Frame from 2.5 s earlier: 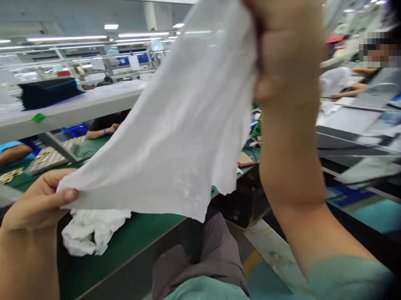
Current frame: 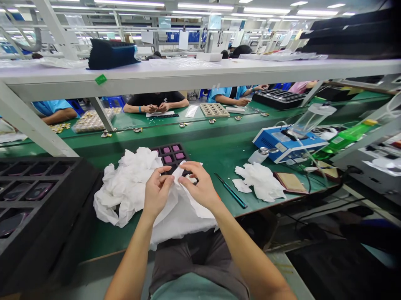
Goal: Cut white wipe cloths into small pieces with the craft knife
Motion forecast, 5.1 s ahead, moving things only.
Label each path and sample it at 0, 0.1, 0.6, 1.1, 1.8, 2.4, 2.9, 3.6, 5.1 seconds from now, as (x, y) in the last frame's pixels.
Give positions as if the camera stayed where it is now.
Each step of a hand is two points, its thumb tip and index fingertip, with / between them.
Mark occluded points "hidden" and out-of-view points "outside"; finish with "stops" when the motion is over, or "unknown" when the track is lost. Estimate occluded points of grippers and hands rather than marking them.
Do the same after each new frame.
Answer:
white wipe cloth: (180, 210) (181, 211) (184, 213) (184, 214) (181, 215) (186, 213) (186, 216) (187, 217) (189, 133)
left hand: (175, 176)/(170, 169) (173, 175)/(169, 170) (174, 175)/(170, 169) (182, 182)/(172, 173) (179, 185)/(165, 173) (177, 191)/(174, 195) (192, 197)/(189, 191) (184, 199)/(189, 193) unknown
right hand: (181, 178)/(179, 171) (183, 175)/(182, 177) (182, 177)/(183, 173) (182, 185)/(180, 188) (183, 188)/(182, 192) (193, 187)/(187, 189) (185, 190)/(185, 192) (185, 191)/(189, 193) outside/(308, 48)

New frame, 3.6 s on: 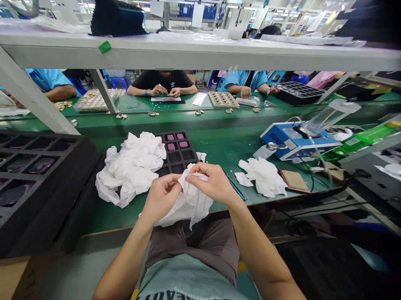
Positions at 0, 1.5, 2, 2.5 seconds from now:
white wipe cloth: (187, 203) (206, 106) hidden (187, 178)

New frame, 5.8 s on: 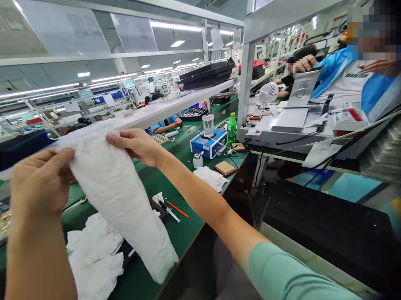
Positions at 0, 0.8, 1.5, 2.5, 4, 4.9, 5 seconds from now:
white wipe cloth: (122, 200) (151, 230) (120, 214) (133, 173) (166, 238) (172, 258) (168, 260)
left hand: (80, 153)/(76, 152) (128, 186)/(130, 187) (87, 182)/(93, 177) (176, 225)/(183, 217) (116, 287)/(113, 299) (209, 246)/(198, 228) (203, 247)/(195, 230)

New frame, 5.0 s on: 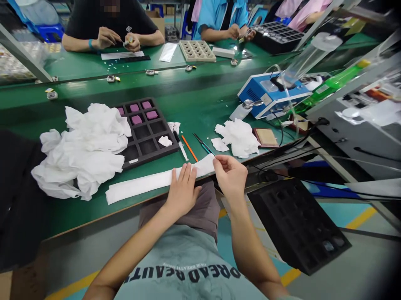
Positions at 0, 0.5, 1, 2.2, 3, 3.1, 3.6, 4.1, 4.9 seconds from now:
white wipe cloth: (160, 180) (150, 180) (150, 184) (152, 182) (152, 183) (153, 182) (155, 182) (155, 182) (177, 197)
teal craft knife: (204, 145) (208, 147) (207, 148) (216, 190) (192, 200) (193, 200) (198, 194) (199, 188) (206, 201)
left hand: (197, 186)/(195, 170) (168, 172)/(165, 165) (168, 177)/(164, 167) (159, 180)/(154, 169) (164, 176)/(156, 165) (166, 176)/(158, 164) (159, 181)/(153, 169) (161, 180)/(154, 169) (198, 192)/(190, 196)
right hand: (214, 159)/(213, 159) (207, 155)/(207, 149) (214, 155)/(213, 150) (218, 196)/(214, 197) (191, 202)/(190, 203) (190, 198)/(189, 199) (195, 192)/(194, 194) (198, 189)/(195, 191) (201, 203)/(199, 202)

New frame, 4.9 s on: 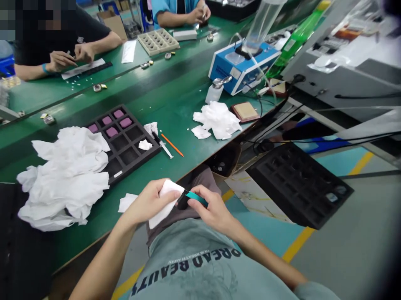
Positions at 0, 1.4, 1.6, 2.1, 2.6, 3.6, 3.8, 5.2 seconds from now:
white wipe cloth: (162, 203) (179, 223) (180, 223) (178, 227) (178, 230) (154, 183) (149, 183) (156, 180)
teal craft knife: (194, 197) (202, 222) (200, 223) (199, 228) (209, 216) (191, 175) (191, 175) (190, 182)
left hand: (181, 192)/(176, 198) (193, 224)/(181, 232) (193, 225)/(181, 233) (193, 231)/(181, 238) (192, 235)/(180, 241) (143, 190)/(133, 170) (167, 186)/(164, 176) (157, 177)/(159, 178)
right hand: (190, 200)/(189, 199) (203, 224)/(197, 220) (202, 225)/(196, 221) (201, 228)/(196, 226) (212, 217)/(206, 213) (181, 170)/(185, 176) (181, 171)/(184, 177) (189, 189)/(184, 185)

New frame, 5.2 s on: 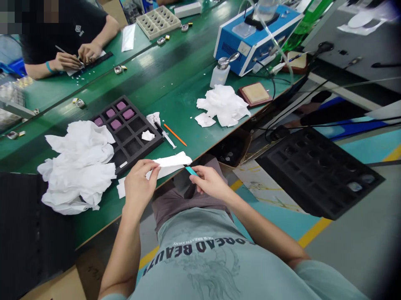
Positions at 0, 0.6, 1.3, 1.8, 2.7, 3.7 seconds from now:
white wipe cloth: (157, 170) (156, 169) (163, 178) (179, 215) (167, 188) (152, 190)
teal craft knife: (191, 172) (195, 168) (189, 175) (194, 207) (188, 165) (177, 91)
left hand: (158, 167)/(160, 168) (161, 170)/(160, 170) (177, 175)/(171, 183) (186, 211)/(182, 221) (171, 183)/(170, 186) (153, 186)/(156, 186)
right hand: (190, 178)/(186, 174) (195, 172)/(190, 166) (194, 179)/(186, 174) (195, 207)/(190, 208) (173, 169)/(174, 171) (165, 100)/(170, 101)

